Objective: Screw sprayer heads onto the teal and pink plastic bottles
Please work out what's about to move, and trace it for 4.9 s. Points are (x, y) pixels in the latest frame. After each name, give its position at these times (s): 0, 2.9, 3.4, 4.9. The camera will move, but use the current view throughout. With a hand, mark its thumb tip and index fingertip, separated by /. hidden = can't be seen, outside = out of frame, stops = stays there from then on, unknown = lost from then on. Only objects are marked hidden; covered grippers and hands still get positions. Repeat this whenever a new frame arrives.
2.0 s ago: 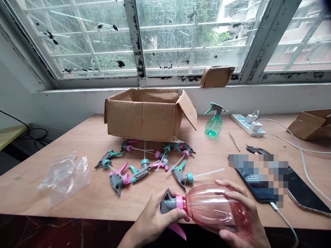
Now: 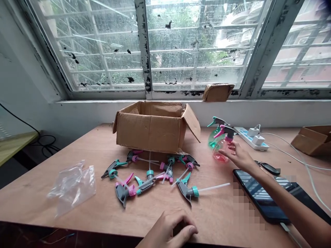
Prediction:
teal plastic bottle: hidden (262, 203) (254, 196) (212, 204)
teal and grey sprayer head: (187, 191) (187, 209) (170, 206) (173, 202)
left hand: (195, 230)/(197, 235) (201, 239)/(199, 207) (178, 207)/(176, 194) (185, 202)/(176, 198)

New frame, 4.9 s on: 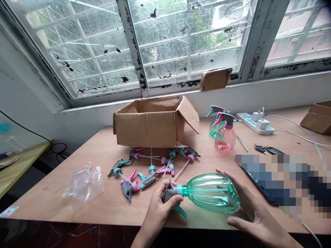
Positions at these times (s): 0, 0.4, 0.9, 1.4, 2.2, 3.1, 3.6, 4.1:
teal plastic bottle: (212, 193) (212, 194) (215, 195) (215, 196) (216, 202) (215, 201) (216, 202) (216, 206)
left hand: (183, 193)/(177, 190) (184, 196)/(179, 190) (188, 200)/(184, 194) (189, 200)/(184, 194) (189, 203)/(184, 193) (185, 197)/(180, 190) (187, 199)/(181, 191) (184, 197)/(180, 191)
right hand: (227, 215)/(224, 173) (227, 211)/(226, 174) (233, 212)/(222, 176) (239, 213)/(224, 173) (239, 216)/(222, 178) (229, 223)/(221, 180) (247, 222)/(223, 177) (237, 236)/(221, 181)

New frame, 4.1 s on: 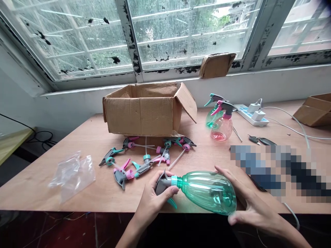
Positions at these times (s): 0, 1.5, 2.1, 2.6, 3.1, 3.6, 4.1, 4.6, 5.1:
teal plastic bottle: (208, 192) (213, 196) (205, 186) (207, 194) (205, 192) (206, 186) (210, 191) stops
teal and grey sprayer head: (165, 183) (167, 188) (165, 182) (165, 186) (164, 183) (166, 184) (170, 189) stops
left hand: (179, 185)/(174, 179) (181, 193)/(175, 184) (179, 184)/(174, 177) (180, 188)/(174, 180) (179, 185)/(173, 179) (181, 185)/(175, 180) (186, 194)/(178, 188) (184, 192)/(176, 186) (183, 189)/(178, 186)
right hand: (227, 219)/(214, 170) (229, 188)/(213, 179) (224, 203)/(219, 175) (239, 200)/(212, 175) (222, 213)/(213, 174) (226, 202)/(223, 174) (239, 198)/(216, 171) (224, 211)/(219, 170) (227, 214)/(220, 173)

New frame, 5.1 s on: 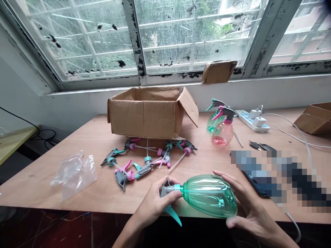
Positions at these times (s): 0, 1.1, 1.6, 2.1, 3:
teal plastic bottle: (210, 196) (222, 217) (225, 215) (227, 213) (211, 193)
teal and grey sprayer head: (169, 190) (174, 198) (178, 214) (176, 208) (190, 217)
left hand: (183, 192)/(178, 189) (188, 201)/(183, 198) (195, 225)/(186, 214) (192, 212)/(183, 205) (185, 217)/(187, 196)
right hand: (226, 219)/(220, 178) (233, 223)/(232, 192) unknown

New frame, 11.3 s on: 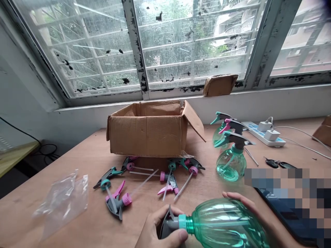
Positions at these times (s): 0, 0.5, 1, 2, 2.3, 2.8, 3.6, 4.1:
teal plastic bottle: hidden (226, 229) (219, 226) (219, 231) (222, 236) (224, 236) (224, 233) (225, 231)
teal and grey sprayer head: hidden (173, 229) (168, 222) (168, 225) (169, 227) (172, 225) (172, 226) (173, 227)

